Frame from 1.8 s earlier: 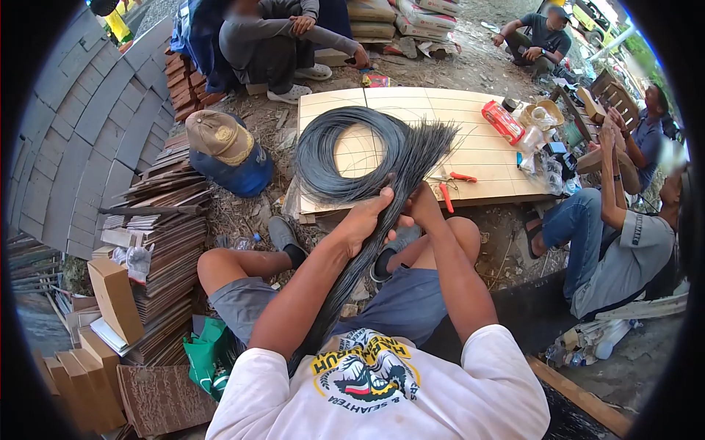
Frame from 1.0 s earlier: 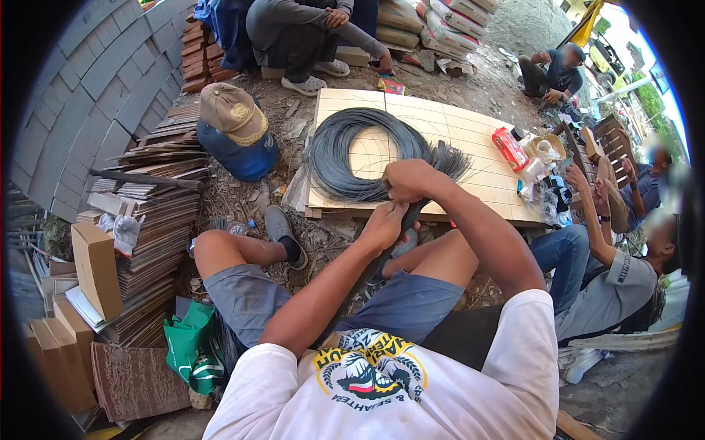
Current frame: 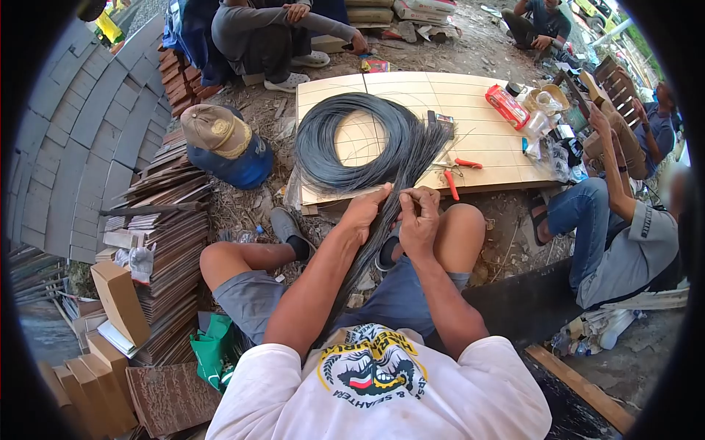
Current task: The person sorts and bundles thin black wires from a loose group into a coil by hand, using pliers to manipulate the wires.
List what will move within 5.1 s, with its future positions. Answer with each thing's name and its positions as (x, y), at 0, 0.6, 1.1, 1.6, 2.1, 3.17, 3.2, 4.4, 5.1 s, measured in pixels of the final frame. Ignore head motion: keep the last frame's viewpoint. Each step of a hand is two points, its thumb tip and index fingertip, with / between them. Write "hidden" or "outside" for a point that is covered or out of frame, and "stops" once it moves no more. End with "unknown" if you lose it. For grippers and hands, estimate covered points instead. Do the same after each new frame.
bundle of straight black wires: (372, 244) (366, 238) (365, 241) (357, 240) (352, 245) (347, 247) stops
left hand: (389, 184)/(397, 199) (379, 186)/(379, 196) (378, 182)/(372, 194) (379, 178)/(384, 195) (382, 178)/(386, 195) (382, 193)/(379, 199) (382, 193)/(379, 199) (367, 177)/(368, 193) (367, 180)/(369, 181)
right hand: (404, 196)/(403, 195) (403, 191)/(403, 192) (399, 189)/(399, 185) (394, 185)/(393, 181) (393, 185)/(391, 200) (390, 194)/(389, 192) (391, 193)/(390, 192) (381, 195)/(377, 195) (387, 196)/(386, 194)

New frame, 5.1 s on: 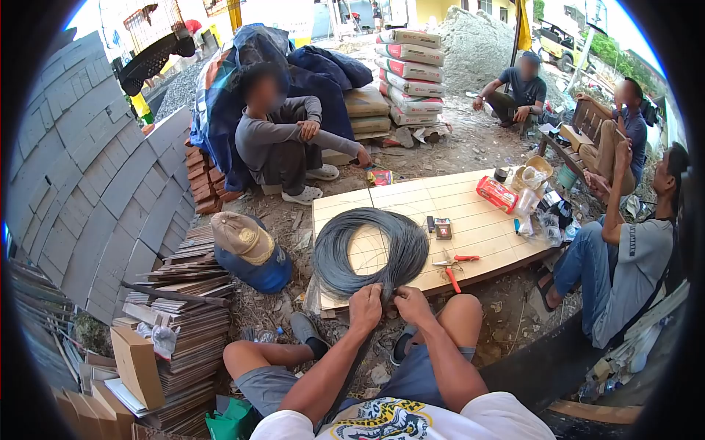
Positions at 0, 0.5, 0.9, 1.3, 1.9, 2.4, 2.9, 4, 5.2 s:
bundle of straight black wires: (363, 346) (365, 347) (371, 346) (375, 353) (364, 336) (364, 336) (351, 320) (338, 312) (335, 320)
left hand: (377, 285)/(379, 286) (382, 284)/(378, 295) (398, 293)/(392, 295) (396, 298)/(390, 294) (382, 289)/(387, 291) (385, 289)/(393, 294) (365, 279)/(372, 287) (349, 277)/(354, 286) (350, 275)/(351, 288)
right hand: (395, 297)/(394, 296) (397, 299)/(399, 300) (408, 296)/(407, 298) (390, 288)/(402, 305) (391, 289)/(398, 297) (394, 297)/(401, 302) (371, 293)/(375, 288) (357, 285)/(357, 276) (352, 287)/(354, 279)

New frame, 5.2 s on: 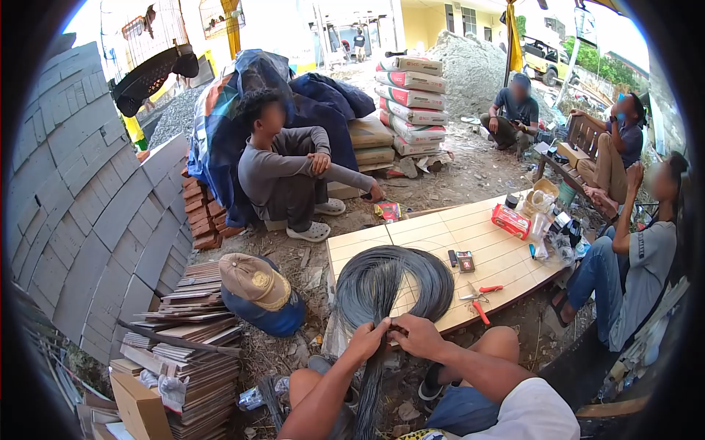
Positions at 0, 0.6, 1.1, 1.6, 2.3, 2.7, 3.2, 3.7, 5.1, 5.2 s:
bundle of straight black wires: (374, 368) (375, 366) (377, 369) (375, 367) (382, 371) (384, 373) outside outside outside outside
left hand: (386, 320)/(386, 333) (390, 319)/(387, 336) (389, 316)/(392, 333) (387, 314)/(391, 331) (379, 363)/(375, 360) (360, 428)/(356, 421) outside outside unknown
right hand: (393, 334)/(393, 325) (394, 331)/(393, 326) (394, 331)/(392, 327) (391, 331)/(390, 324) (381, 316)/(384, 325) (386, 313)/(389, 325) (391, 303)/(393, 312) (392, 301)/(394, 308) (282, 396)/(287, 399) (273, 396)/(280, 400)

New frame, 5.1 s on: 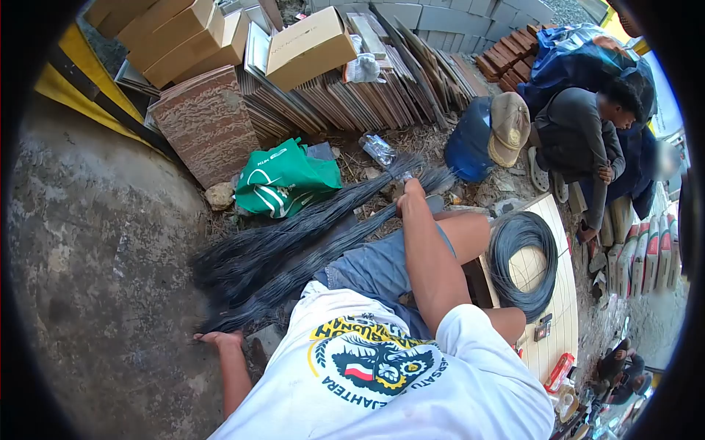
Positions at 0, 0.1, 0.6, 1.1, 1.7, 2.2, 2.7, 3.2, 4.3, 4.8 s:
bundle of straight black wires: (325, 255) (322, 249) (326, 239) (431, 167) stops
left hand: (193, 335)/(213, 310) (198, 333)/(217, 311) (269, 338)/(267, 346) (361, 191)/(358, 179) (492, 209)/(490, 212) (451, 210)/(451, 235) (480, 207)/(473, 216) (491, 224)/(483, 219) (544, 288)/(526, 271) (533, 281)/(526, 262)
right hand: (406, 178)/(403, 183) (403, 170)/(399, 177) (392, 168)/(409, 198) (430, 136)/(425, 136) (487, 280)/(496, 273) (496, 281)/(504, 281) (488, 278)/(496, 276) (486, 278)/(494, 277) (491, 277)/(494, 277) (503, 264)/(519, 258)

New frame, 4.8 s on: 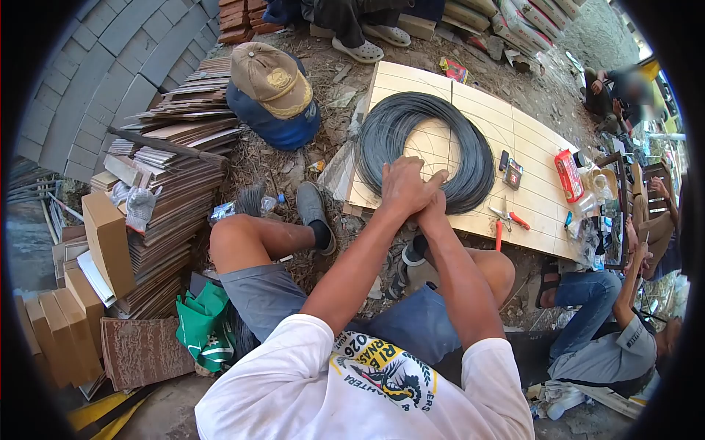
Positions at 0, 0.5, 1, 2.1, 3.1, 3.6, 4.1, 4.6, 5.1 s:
left hand: (442, 177)/(417, 163) (315, 192)/(321, 199) (327, 193)/(335, 201) (312, 171)/(316, 191) (399, 108)/(388, 120) (378, 110)/(374, 119) (374, 102)/(379, 111) (371, 105)/(377, 112) (330, 184)/(335, 177)
right hand: (399, 190)/(408, 164) (417, 188)/(437, 165) (408, 192)/(427, 168) (408, 194)/(432, 162) (375, 199)/(387, 177) (374, 199)/(384, 185) (363, 169)/(364, 172) (356, 167)/(353, 173) (406, 124)/(397, 135)

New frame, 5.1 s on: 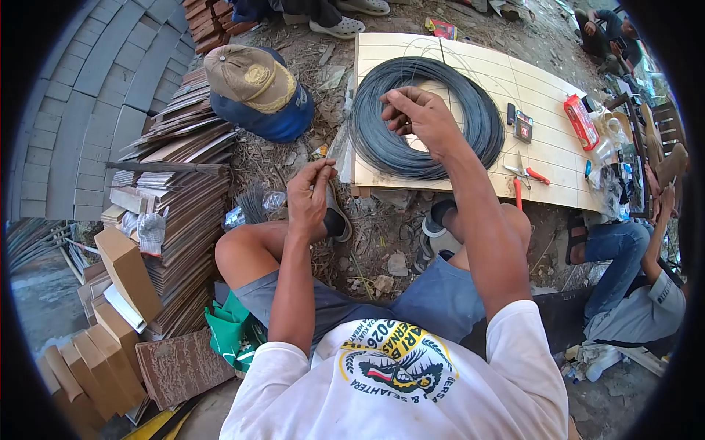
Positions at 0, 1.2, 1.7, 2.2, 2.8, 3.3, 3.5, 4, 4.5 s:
left hand: (328, 170)/(332, 163) (337, 55)/(337, 59) (342, 128)/(336, 138) (365, 130)/(342, 127) (401, 140)/(360, 124) (454, 187)/(446, 143) (458, 186)/(443, 148) (481, 177)/(462, 146) (479, 172)/(462, 148)
right hand: (393, 93)/(386, 106) (388, 183)/(397, 176) (426, 181)/(443, 175) (415, 192)/(430, 184) (485, 158)/(496, 144) (516, 137)/(533, 129) (505, 143)/(516, 131) (495, 149)/(497, 147) (487, 132)/(487, 151)

